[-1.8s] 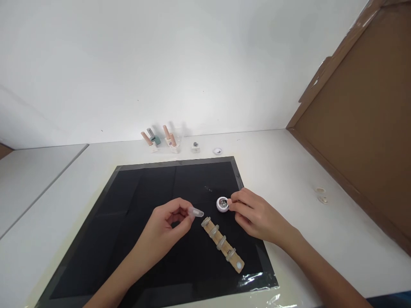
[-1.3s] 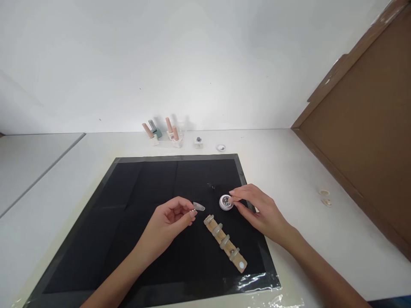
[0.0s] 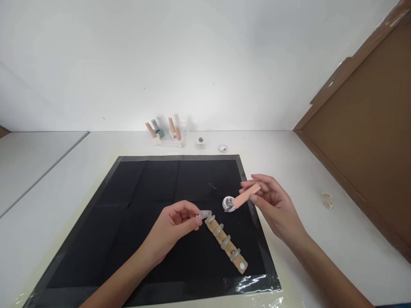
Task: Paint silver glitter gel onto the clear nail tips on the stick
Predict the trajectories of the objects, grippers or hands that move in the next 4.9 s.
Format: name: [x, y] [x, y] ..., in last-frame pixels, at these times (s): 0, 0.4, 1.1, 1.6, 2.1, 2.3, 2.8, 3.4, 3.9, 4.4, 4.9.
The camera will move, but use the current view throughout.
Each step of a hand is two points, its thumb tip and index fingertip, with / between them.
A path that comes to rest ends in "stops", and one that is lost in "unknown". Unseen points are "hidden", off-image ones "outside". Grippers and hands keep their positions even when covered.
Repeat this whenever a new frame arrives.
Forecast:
clear nail tip on metal holder: [204, 215] [213, 229] [213, 230] [218, 236] [218, 237] [214, 233] [211, 218] [210, 218] [210, 218] [211, 218] [210, 225]
peach-handled nail polish brush: [245, 197] [234, 217] [243, 211] [238, 221] [250, 207] [262, 196] [246, 197] [240, 198] [240, 196] [248, 188] [238, 213]
left hand: [205, 218]/[201, 218] [213, 236]/[208, 234] [212, 236]/[206, 238] [214, 241]/[210, 245] [215, 241]/[212, 243] [214, 235]/[211, 235] [208, 225]/[206, 224] [206, 223]/[204, 224] [206, 222]/[204, 224] [206, 223]/[205, 224] [210, 232]/[206, 227]
right hand: [253, 194]/[251, 179] [244, 214]/[242, 204] [249, 206]/[249, 197] [239, 214]/[244, 210] [252, 200]/[257, 201] [264, 192]/[268, 190] [249, 199]/[240, 190] [244, 199]/[232, 190] [246, 195]/[235, 187] [252, 176]/[248, 178] [246, 206]/[242, 200]

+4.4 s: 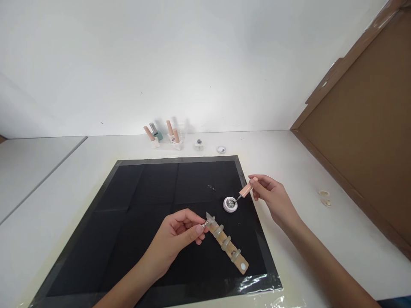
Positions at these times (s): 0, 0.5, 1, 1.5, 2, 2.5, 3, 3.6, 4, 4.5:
clear nail tip on metal holder: [210, 220] [209, 227] [216, 231] [218, 235] [218, 235] [216, 231] [214, 230] [214, 230] [218, 233] [221, 239]
peach-handled nail polish brush: [247, 189] [236, 214] [237, 216] [238, 224] [243, 212] [238, 217] [236, 219] [240, 225] [245, 226] [241, 226]
left hand: [205, 225]/[204, 226] [209, 234]/[205, 230] [212, 240]/[211, 240] [211, 241]/[211, 243] [212, 240]/[213, 241] [212, 239]/[208, 234] [212, 239]/[207, 234] [211, 238]/[208, 236] [210, 238]/[212, 242] [212, 239]/[215, 246]
right hand: [250, 177]/[246, 179] [244, 207]/[240, 201] [240, 209]/[242, 208] [242, 215]/[245, 217] [246, 205]/[249, 207] [245, 215]/[251, 220] [242, 218]/[238, 221] [247, 222]/[244, 225] [247, 221]/[246, 225] [244, 220]/[245, 226]

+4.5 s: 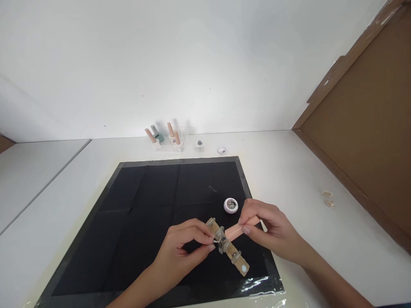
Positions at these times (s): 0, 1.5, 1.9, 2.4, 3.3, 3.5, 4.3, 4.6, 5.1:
peach-handled nail polish brush: [240, 229] [241, 203] [241, 202] [246, 197] [247, 197] [246, 198] [248, 196] [248, 197] [255, 191]
small white jar of silver glitter gel: [231, 205] [231, 205] [231, 205] [232, 206] [233, 206] [233, 206] [236, 206] [239, 203] [242, 202]
right hand: [242, 224]/[244, 230] [243, 202]/[240, 206] [243, 197]/[241, 204] [245, 188]/[245, 200] [247, 184]/[247, 197] [245, 185]/[247, 198] [248, 185]/[249, 197] [250, 187]/[251, 198] [257, 178]/[258, 189]

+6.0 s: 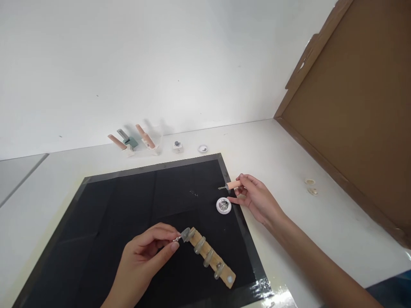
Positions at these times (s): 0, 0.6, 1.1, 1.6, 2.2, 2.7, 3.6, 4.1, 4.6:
clear nail tip on metal holder: [184, 234] [188, 226] [187, 223] [192, 212] [193, 212] [189, 222] [178, 243] [177, 254] [180, 255]
peach-handled nail polish brush: [234, 184] [233, 187] [245, 172] [252, 171] [250, 173] [244, 177] [240, 182] [220, 218] [202, 245]
left hand: [176, 244]/[177, 243] [181, 232]/[181, 229] [183, 229]/[180, 226] [191, 216]/[185, 214] [190, 214]/[186, 213] [186, 222]/[184, 220] [171, 246]/[171, 242] [173, 254]/[173, 250] [173, 262]/[171, 262]
right hand: [237, 175]/[238, 182] [237, 175]/[235, 185] [251, 167]/[250, 172] [253, 169]/[254, 172] [250, 171]/[250, 173] [246, 169]/[248, 177] [243, 169]/[244, 182] [223, 214]/[219, 213] [205, 249]/[201, 247]

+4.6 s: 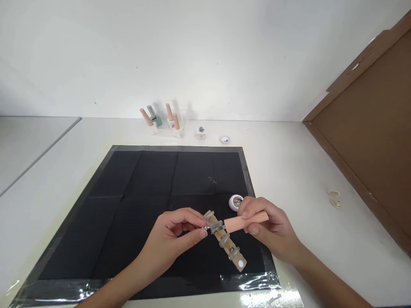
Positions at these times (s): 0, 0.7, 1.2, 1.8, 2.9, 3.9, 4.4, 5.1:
clear nail tip on metal holder: [214, 227] [215, 227] [224, 242] [225, 242] [225, 245] [219, 238] [214, 238] [214, 227]
peach-handled nail polish brush: [243, 222] [254, 214] [246, 222] [247, 230] [249, 216] [255, 219] [252, 226] [248, 225]
left hand: [207, 231]/[207, 230] [209, 232]/[208, 233] [215, 243]/[218, 251] [215, 243]/[220, 251] [214, 247]/[219, 255] [211, 241]/[213, 239] [212, 236]/[211, 233] [213, 231]/[207, 232]
right hand: [246, 225]/[243, 223] [253, 207]/[250, 212] [243, 214]/[246, 221] [243, 220]/[246, 229] [244, 211]/[246, 218] [255, 216]/[254, 224] [251, 223]/[250, 229] [250, 228]/[247, 227]

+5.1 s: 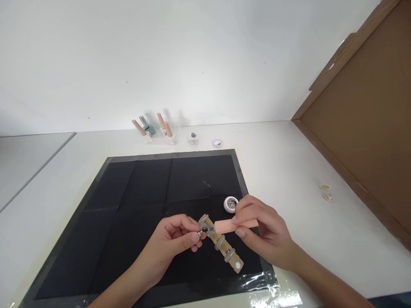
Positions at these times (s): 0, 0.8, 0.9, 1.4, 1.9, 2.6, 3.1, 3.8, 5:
clear nail tip on metal holder: [204, 230] [202, 229] [200, 230] [205, 234] [202, 241] [201, 240] [195, 244] [205, 241] [207, 248]
peach-handled nail polish brush: [233, 225] [239, 224] [241, 224] [232, 228] [234, 228] [237, 226] [243, 216] [232, 234] [235, 226]
left hand: [202, 234]/[198, 235] [199, 234]/[195, 236] [198, 236]/[194, 238] [204, 239]/[200, 238] [204, 242]/[198, 241] [203, 241]/[197, 240] [194, 242]/[190, 241] [201, 240]/[199, 240] [200, 246]/[201, 248]
right hand: [236, 228]/[231, 228] [242, 222]/[238, 230] [243, 220]/[240, 228] [235, 230]/[232, 230] [236, 226]/[234, 230] [239, 225]/[237, 230] [244, 215]/[243, 221] [234, 235]/[232, 240] [236, 225]/[235, 228]

